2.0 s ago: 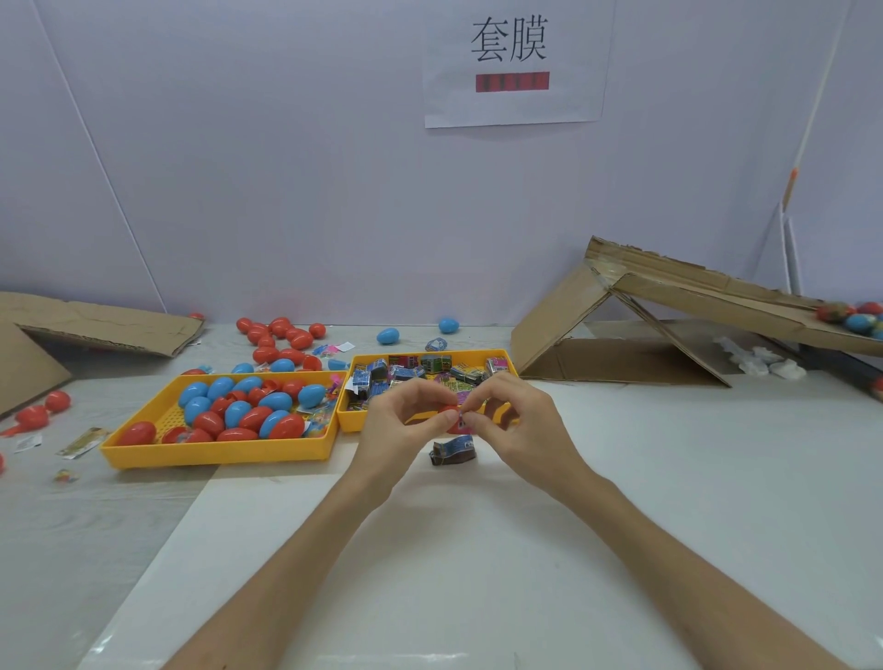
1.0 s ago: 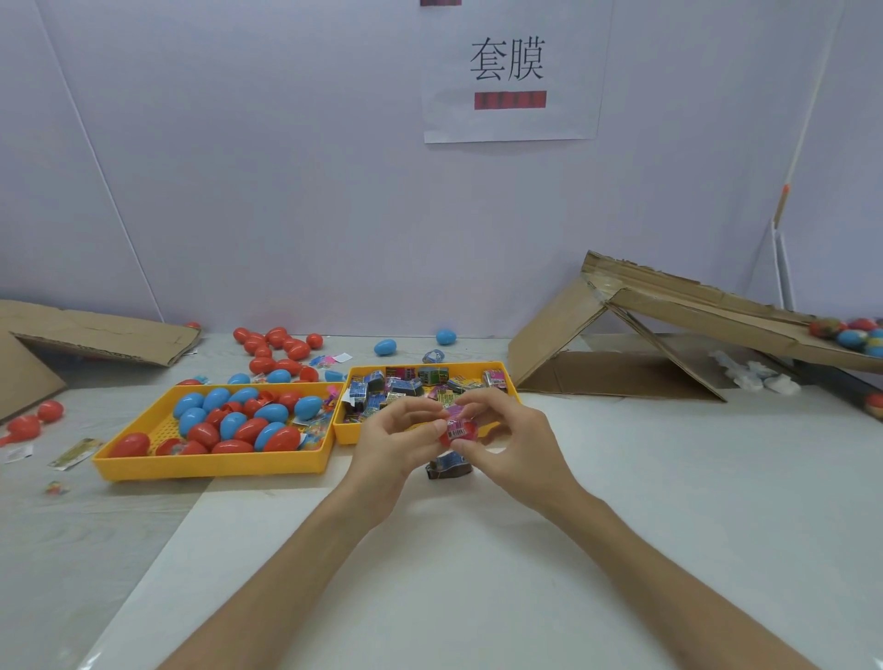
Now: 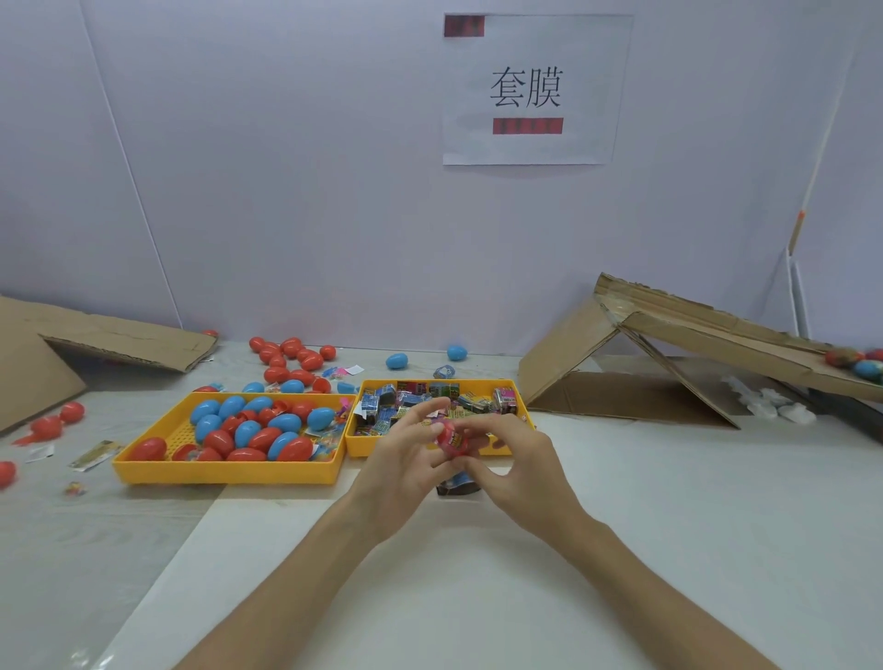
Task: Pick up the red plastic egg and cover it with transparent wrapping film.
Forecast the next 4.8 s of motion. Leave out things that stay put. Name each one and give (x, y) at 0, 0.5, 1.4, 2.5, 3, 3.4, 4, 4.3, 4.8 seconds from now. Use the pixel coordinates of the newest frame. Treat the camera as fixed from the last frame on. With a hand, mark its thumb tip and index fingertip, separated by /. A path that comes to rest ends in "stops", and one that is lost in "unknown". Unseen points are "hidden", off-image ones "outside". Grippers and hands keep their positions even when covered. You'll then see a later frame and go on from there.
red plastic egg: (453, 438) (463, 432) (468, 439) (466, 435) (471, 441) (474, 452) (477, 459) (475, 453) (472, 442)
pink printed wrapping film: (454, 438) (463, 432) (466, 437) (465, 434) (472, 437) (473, 439) (477, 451) (475, 447) (474, 439)
left hand: (449, 430)/(459, 402) (455, 426)/(465, 413) (466, 444)/(469, 407) (465, 439)/(469, 408) (469, 440)/(474, 409) (479, 454)/(480, 415) (486, 464)/(479, 426) (486, 463)/(477, 424) (483, 459)/(476, 419)
right hand: (461, 459)/(453, 417) (463, 445)/(465, 411) (476, 426)/(473, 418) (481, 424)/(474, 416) (485, 421)/(479, 427) (484, 427)/(485, 441) (478, 438)/(478, 447) (480, 433)/(473, 433) (484, 432)/(474, 420)

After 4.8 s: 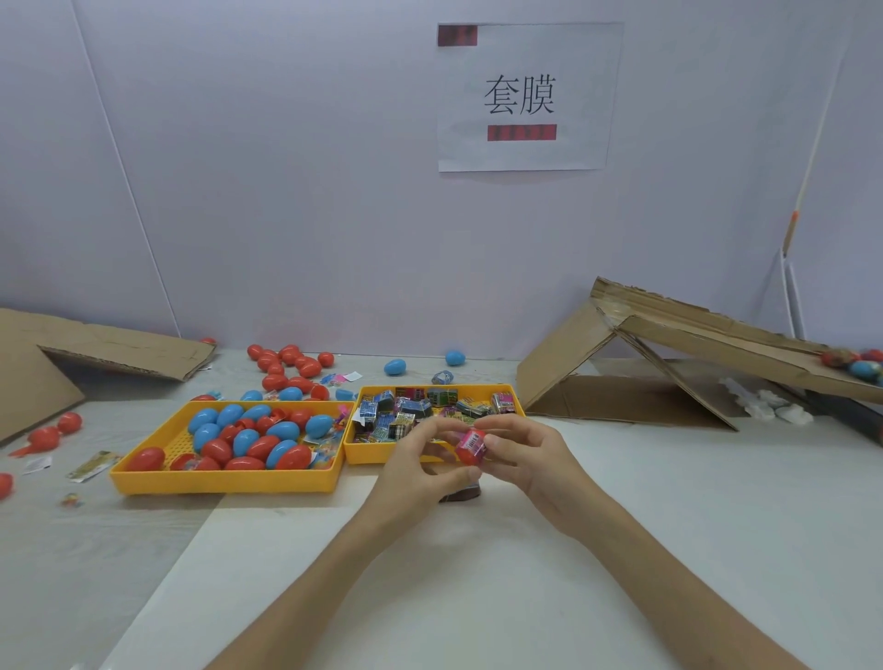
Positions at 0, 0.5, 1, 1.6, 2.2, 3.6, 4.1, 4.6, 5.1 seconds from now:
left hand: (482, 465)/(473, 424) (483, 463)/(476, 426) (479, 462)/(471, 422) (477, 467)/(469, 425) (479, 471)/(476, 428) (472, 466)/(472, 431) (474, 462)/(474, 430) (476, 464)/(482, 434) (467, 443)/(488, 438)
right hand: (482, 438)/(472, 426) (484, 432)/(471, 429) (482, 428)/(476, 415) (477, 445)/(479, 443) (486, 445)/(484, 452) (494, 439)/(493, 444) (474, 444)/(470, 423) (482, 435)/(474, 429) (481, 441)/(473, 420)

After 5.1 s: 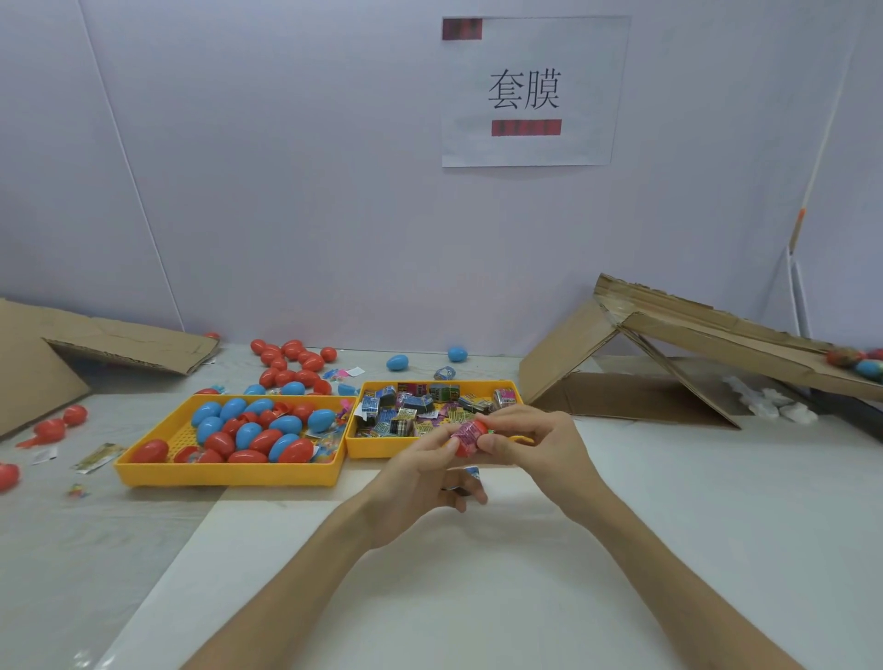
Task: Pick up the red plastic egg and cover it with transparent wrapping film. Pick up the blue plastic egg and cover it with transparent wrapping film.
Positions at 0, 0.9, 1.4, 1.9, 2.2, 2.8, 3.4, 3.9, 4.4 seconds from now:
red plastic egg: (468, 438) (466, 436) (470, 437) (524, 327) (856, 341) stops
pink printed wrapping film: (469, 435) (467, 434) (472, 435) (524, 331) (856, 341) stops
blue printed wrapping film: (469, 474) (469, 474) (469, 474) (461, 476) (466, 479) (465, 485) (472, 486) (488, 462) (485, 462)
left hand: (469, 438)/(490, 434) (458, 425)/(501, 450) (466, 431)/(466, 427) (471, 487)/(464, 459) (459, 495)/(466, 455) (450, 491)/(464, 457) (450, 493)/(463, 460) (435, 442)/(443, 437) (325, 432)/(325, 395)
right hand: (482, 437)/(475, 416) (482, 429)/(475, 408) (481, 430)/(477, 414) (531, 335)/(519, 326) (527, 382)/(513, 381) (492, 488)/(463, 479) (479, 490)/(471, 482) (492, 452)/(484, 453) (491, 454)/(485, 454)

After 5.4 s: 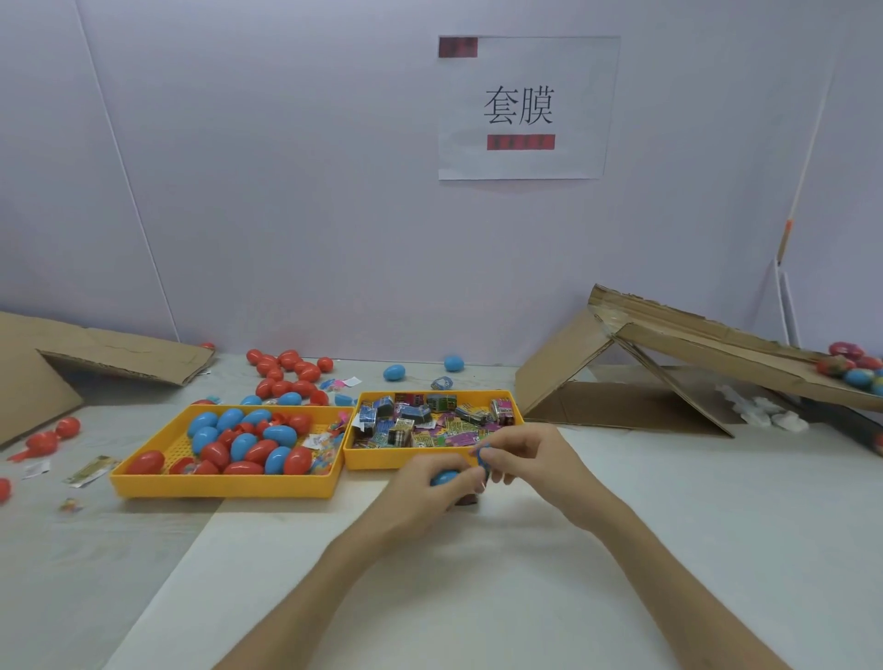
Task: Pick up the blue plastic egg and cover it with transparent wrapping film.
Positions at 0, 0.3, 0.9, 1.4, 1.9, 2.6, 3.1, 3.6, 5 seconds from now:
blue plastic egg: (446, 479) (446, 488) (441, 479) (434, 472) (433, 483) (434, 484) (436, 461) (458, 446) (459, 450)
blue printed wrapping film: (483, 461) (475, 467) (476, 469) (470, 454) (468, 458) (469, 451) (479, 445) (476, 442) (467, 448)
left hand: (482, 465)/(485, 489) (470, 439)/(484, 478) (473, 466)/(480, 490) (477, 458)/(467, 488) (461, 443)/(466, 478) (458, 448)/(474, 477) (431, 446)/(467, 434) (457, 438)/(457, 433) (455, 446)/(464, 433)
right hand: (480, 451)/(473, 455) (472, 470)/(466, 450) (478, 450)/(471, 432) (467, 463)/(478, 455) (473, 455)/(468, 440) (484, 442)/(484, 432) (492, 434)/(488, 422) (492, 436)/(486, 419) (474, 444)/(474, 442)

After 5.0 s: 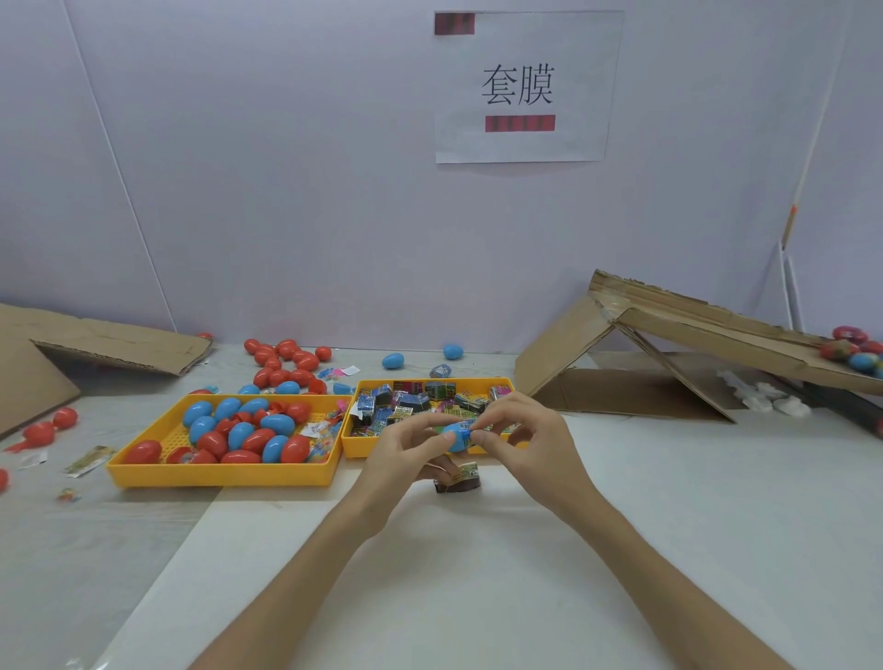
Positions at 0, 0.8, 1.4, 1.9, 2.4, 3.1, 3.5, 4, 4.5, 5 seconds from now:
blue plastic egg: (457, 438) (457, 441) (453, 425) (456, 425) (456, 426) (454, 422) (455, 425) (456, 422) (454, 418) (451, 427)
blue printed wrapping film: (465, 435) (464, 435) (454, 411) (453, 410) (452, 412) (449, 410) (451, 410) (454, 414) (453, 413) (451, 424)
left hand: (454, 433)/(463, 420) (453, 435)/(459, 424) (449, 420)/(469, 415) (447, 411)/(477, 415) (448, 415)/(477, 422) (442, 419)/(478, 423) (448, 413)/(484, 421) (452, 414)/(490, 421) (446, 421)/(481, 427) (440, 415)/(449, 411)
right hand: (473, 432)/(473, 430) (467, 440)/(466, 423) (462, 442)/(470, 417) (468, 438)/(470, 412) (472, 437)/(469, 416) (458, 437)/(464, 406) (465, 440)/(468, 415) (472, 433)/(474, 417) (464, 437)/(465, 402) (461, 446)/(454, 402)

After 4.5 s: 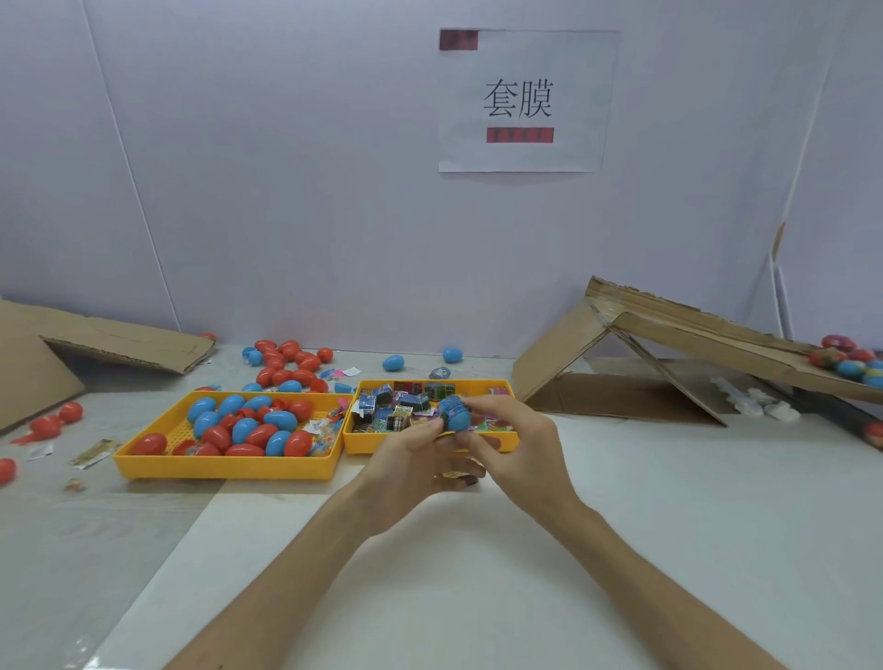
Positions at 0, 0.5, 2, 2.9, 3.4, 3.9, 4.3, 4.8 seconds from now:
left hand: (446, 417)/(480, 424) (440, 411)/(449, 408) (439, 409)/(452, 406) (440, 411)/(453, 409) (435, 423)/(450, 402) (452, 428)/(458, 397) (455, 433)/(457, 399) (455, 445)/(455, 411)
right hand: (463, 432)/(464, 399) (460, 441)/(454, 398) (462, 439)/(456, 409) (462, 439)/(456, 418) (457, 441)/(455, 409) (464, 433)/(467, 410) (462, 433)/(465, 411) (458, 439)/(460, 417)

